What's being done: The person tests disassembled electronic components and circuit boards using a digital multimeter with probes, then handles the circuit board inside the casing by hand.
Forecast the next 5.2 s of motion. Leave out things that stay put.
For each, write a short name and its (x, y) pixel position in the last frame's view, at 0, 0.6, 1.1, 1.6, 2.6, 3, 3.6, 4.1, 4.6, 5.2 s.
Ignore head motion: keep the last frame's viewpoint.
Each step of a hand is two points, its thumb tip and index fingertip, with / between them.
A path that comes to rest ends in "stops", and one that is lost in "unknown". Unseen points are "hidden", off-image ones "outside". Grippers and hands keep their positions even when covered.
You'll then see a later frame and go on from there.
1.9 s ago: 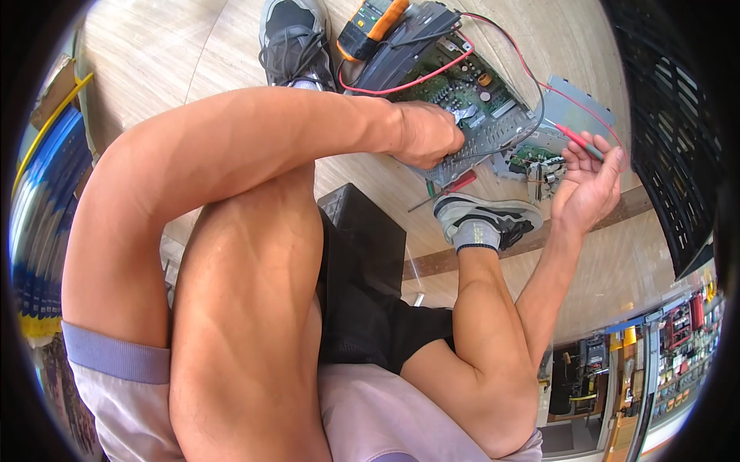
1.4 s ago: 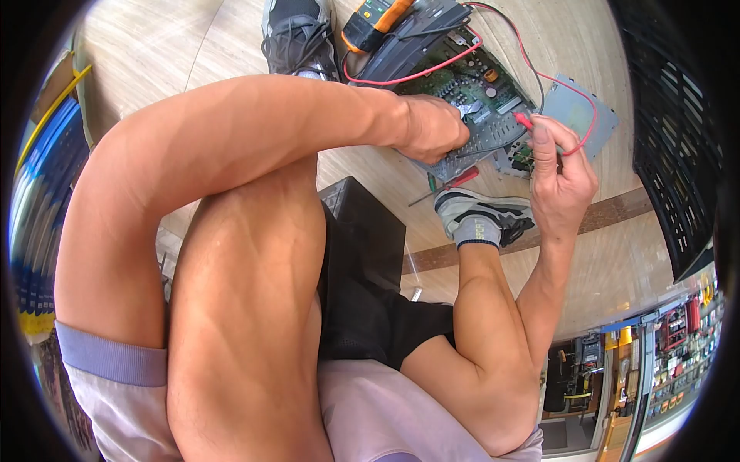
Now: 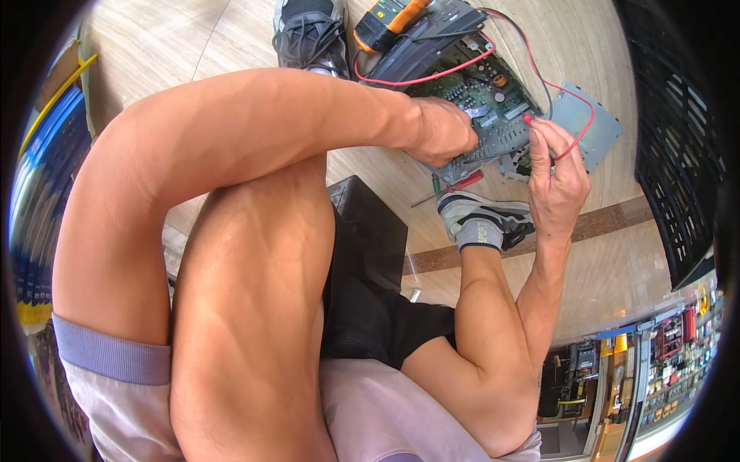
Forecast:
red multimeter probe: (531, 121) (512, 115) (510, 113) (512, 122) (501, 129) (500, 128) (495, 125) (495, 119) stops
right hand: (536, 133)/(538, 122) (508, 135)/(517, 120) (508, 132)/(516, 119) (514, 134)/(521, 122) (507, 136)/(510, 126) (506, 135)/(509, 126) (499, 138)/(504, 125) (498, 134)/(501, 120) (500, 130)/(503, 119) (494, 133)/(501, 120)

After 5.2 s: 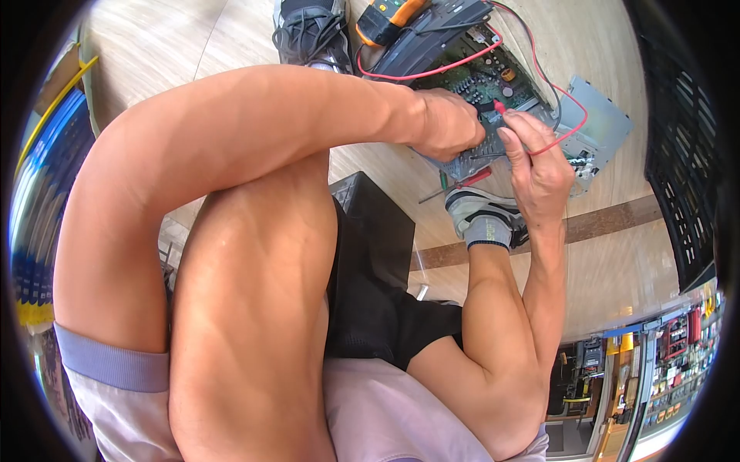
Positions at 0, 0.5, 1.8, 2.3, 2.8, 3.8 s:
red multimeter probe: (503, 111) hidden (472, 106) (469, 101) (518, 82) (496, 68)
left hand: (451, 149)/(451, 140) (450, 148)/(451, 141) (439, 152)/(439, 146) (437, 154)/(441, 146) (448, 153)/(440, 145) (450, 153)/(450, 146)
right hand: (503, 129)/(509, 115) (497, 124)/(504, 110) (487, 123)/(480, 101) (487, 121)/(483, 99) (521, 120)/(534, 97) (508, 109)/(511, 83)

